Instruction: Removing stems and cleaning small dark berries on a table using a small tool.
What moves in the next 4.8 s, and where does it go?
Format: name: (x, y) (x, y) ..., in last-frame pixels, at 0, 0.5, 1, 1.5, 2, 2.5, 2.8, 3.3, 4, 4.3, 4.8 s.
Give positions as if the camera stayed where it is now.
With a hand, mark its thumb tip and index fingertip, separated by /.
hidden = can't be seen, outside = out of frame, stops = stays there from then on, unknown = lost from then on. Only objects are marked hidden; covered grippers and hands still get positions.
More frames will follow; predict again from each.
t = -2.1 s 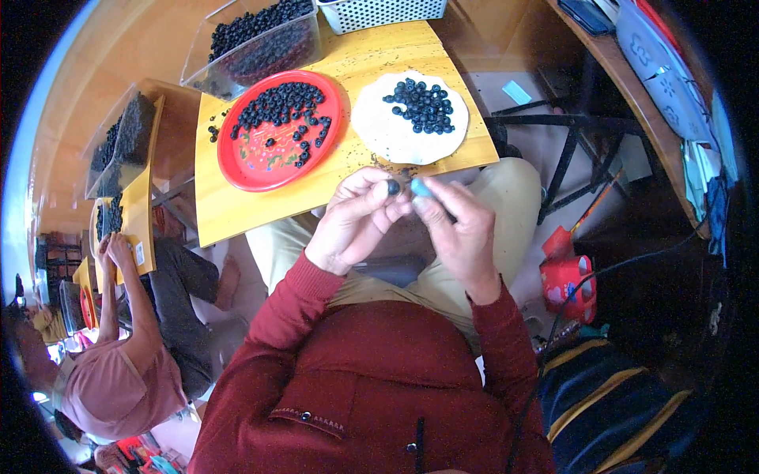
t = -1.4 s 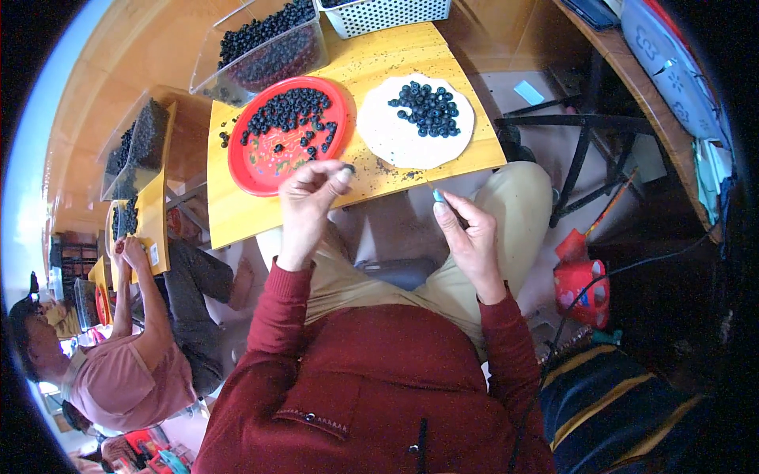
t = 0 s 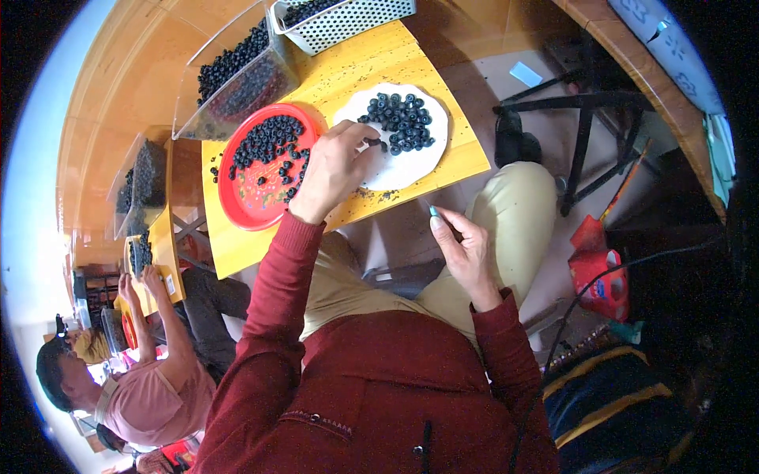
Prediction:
small teal craft knife: (435, 213) (438, 213) (426, 210) (413, 215) (426, 209) (429, 221) (425, 223) (427, 223) (445, 211) (433, 223) (439, 223)
small dark berry: (372, 141) (385, 169) (379, 185) (394, 194) (396, 208) (401, 206) (402, 206) (403, 208) (388, 221) (405, 225) (405, 230)
left hand: (371, 153)/(374, 136) (382, 175)/(381, 163) (364, 187)/(370, 174) (377, 196)/(387, 190) (381, 206)/(391, 202) (385, 205)/(397, 202) (384, 204)/(396, 201) (385, 205)/(396, 203) (378, 218)/(389, 215) (390, 223)/(401, 218) (391, 227)/(401, 221)
right hand: (435, 221)/(434, 210) (437, 221)/(436, 211) (426, 218)/(425, 206) (411, 225)/(413, 204) (425, 217)/(429, 198) (428, 231)/(430, 207) (425, 233)/(428, 208) (428, 233)/(431, 210) (446, 218)/(446, 201) (416, 229)/(412, 219) (417, 230)/(407, 227)

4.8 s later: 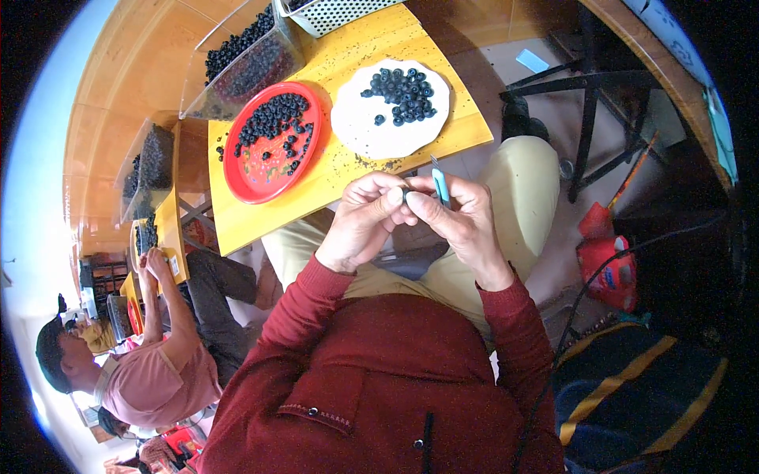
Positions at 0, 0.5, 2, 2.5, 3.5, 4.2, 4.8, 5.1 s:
small teal craft knife: (440, 186) (434, 185) (423, 211) (430, 212) (450, 217) (401, 188) (369, 177) (373, 179)
small dark berry: (379, 120) (379, 120) (379, 120) (382, 118) (357, 148) (351, 176) (332, 193) (330, 185)
left hand: (391, 191)/(402, 186) (381, 193)/(391, 184) (371, 133)/(368, 120) (383, 126)/(382, 115) (344, 154)/(353, 134) (339, 181)/(345, 165) (323, 196)/(331, 182) (321, 189)/(328, 177)
right hand: (417, 192)/(408, 191) (410, 198)/(397, 189) (408, 221)/(405, 216) (415, 221)/(413, 216) (432, 223)/(427, 217) (373, 196)/(379, 179) (341, 192)/(339, 183) (347, 187)/(356, 176)

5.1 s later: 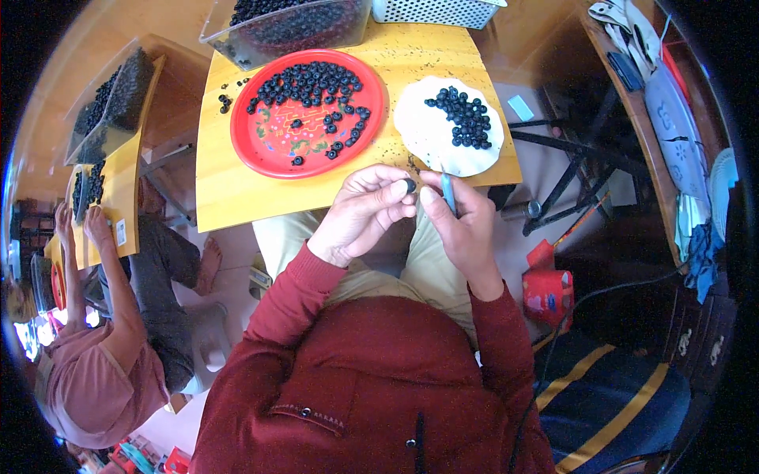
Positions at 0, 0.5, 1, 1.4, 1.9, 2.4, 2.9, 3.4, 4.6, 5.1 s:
small teal craft knife: (448, 192) (429, 200) (433, 206) (436, 197) (462, 194) (463, 205) (481, 218) (490, 220) (478, 201) (481, 206)
small dark berry: (409, 186) (411, 183) (414, 190) (415, 199) (413, 192) (358, 138) hidden hidden hidden hidden
small dark berry: hidden hidden hidden hidden hidden hidden hidden (454, 139) (463, 180) (468, 188)
left hand: (393, 186)/(403, 176) (392, 184)/(405, 173) (396, 190)/(407, 181) (397, 198)/(408, 193) (395, 191)/(408, 188) (353, 146)/(352, 138) (449, 151)/(446, 138) (449, 148)/(454, 138) (450, 175)/(457, 177) (459, 189)/(466, 181)
right hand: (425, 193)/(423, 182) (425, 205)/(428, 185) (431, 210)/(433, 191) (441, 204)/(440, 189) (462, 200)/(458, 187) (464, 212)/(460, 200) (481, 225)/(477, 215) (491, 226)/(484, 219) (480, 209)/(472, 197) (484, 214)/(477, 200)

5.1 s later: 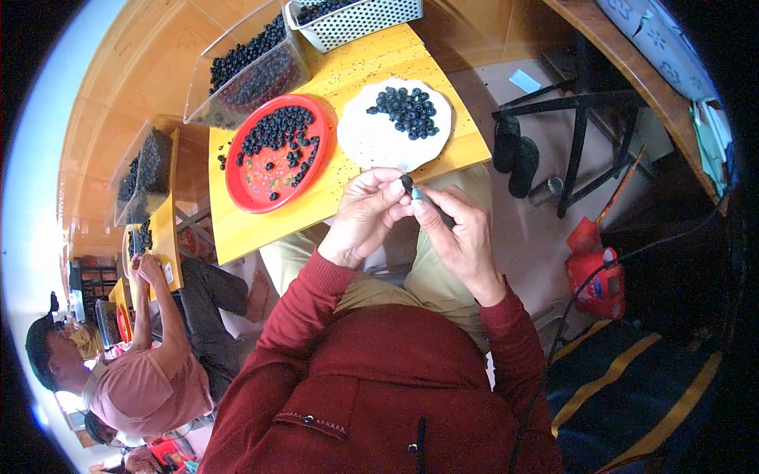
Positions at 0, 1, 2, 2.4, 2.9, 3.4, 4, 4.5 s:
small teal craft knife: (420, 197) (443, 202) (444, 208) (435, 213) (433, 212) (425, 213) stops
small dark berry: (406, 181) (413, 194) (344, 189) (298, 174) hidden hidden hidden hidden
left hand: (393, 186)/(401, 175) (398, 193)/(410, 185) (339, 196)/(337, 189) (296, 180)/(291, 171) (303, 176)/(296, 165) (306, 168)/(299, 157) (309, 158)/(302, 150) (304, 153)/(300, 145)
right hand: (420, 203)/(419, 191) (433, 209)/(431, 193) (424, 211)/(421, 220) (423, 218)/(420, 224) (419, 218)/(421, 226) (413, 218)/(416, 226) stops

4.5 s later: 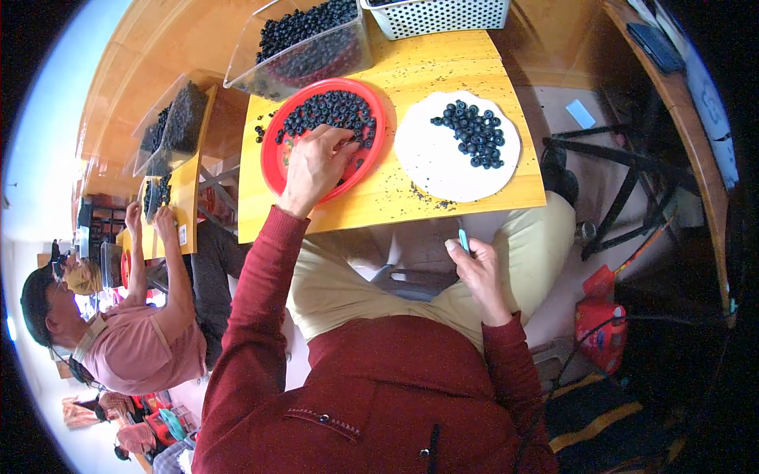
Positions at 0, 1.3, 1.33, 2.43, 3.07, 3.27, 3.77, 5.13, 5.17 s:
small teal craft knife: (464, 241) (463, 244) (463, 244) (476, 253) (483, 254) (483, 253) (485, 254) (481, 248) (477, 246)
left hand: (351, 148)/(349, 139) (459, 160)/(463, 129) (454, 150)/(456, 122) (474, 153)/(468, 131) (477, 188)/(477, 166) (477, 200)/(475, 171) (471, 209)/(480, 180) (404, 212)/(415, 205) (403, 214)/(415, 207)
right hand: (450, 244)/(448, 248) (453, 249)/(453, 263) (452, 249)/(453, 263) (461, 256)/(456, 259) (470, 255)/(464, 259) (470, 256)/(465, 259) (470, 256)/(467, 260) (464, 247)/(461, 240) (460, 247)/(458, 238)

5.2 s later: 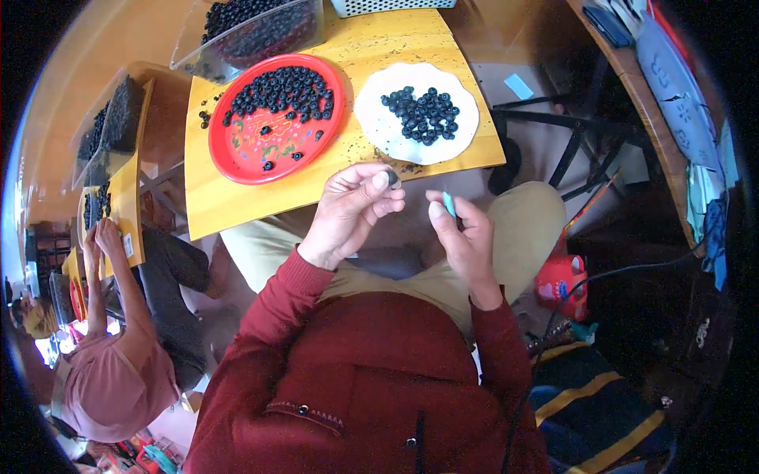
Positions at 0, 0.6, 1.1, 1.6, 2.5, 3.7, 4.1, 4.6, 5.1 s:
small teal craft knife: (449, 205) (414, 212) (422, 213) (450, 193) (444, 214) (469, 256) (476, 253) (481, 253) (479, 241)
small dark berry: (390, 177) (395, 193) (402, 198) (401, 212) (347, 172) hidden hidden hidden hidden
left hand: (376, 178)/(387, 171) (374, 193)/(389, 186) (385, 196)/(398, 191) (388, 212)/(402, 204) (347, 181)/(342, 172) (394, 137)/(390, 126) (401, 138)/(403, 127) (404, 141)/(411, 127) (415, 150)/(414, 137)
right hand: (434, 207)/(428, 200) (411, 217)/(413, 195) (418, 219)/(421, 197) (453, 199)/(448, 185) (431, 219)/(425, 216) (459, 259)/(452, 254) (467, 257)/(459, 254) (471, 257)/(464, 253) (468, 242)/(462, 239)

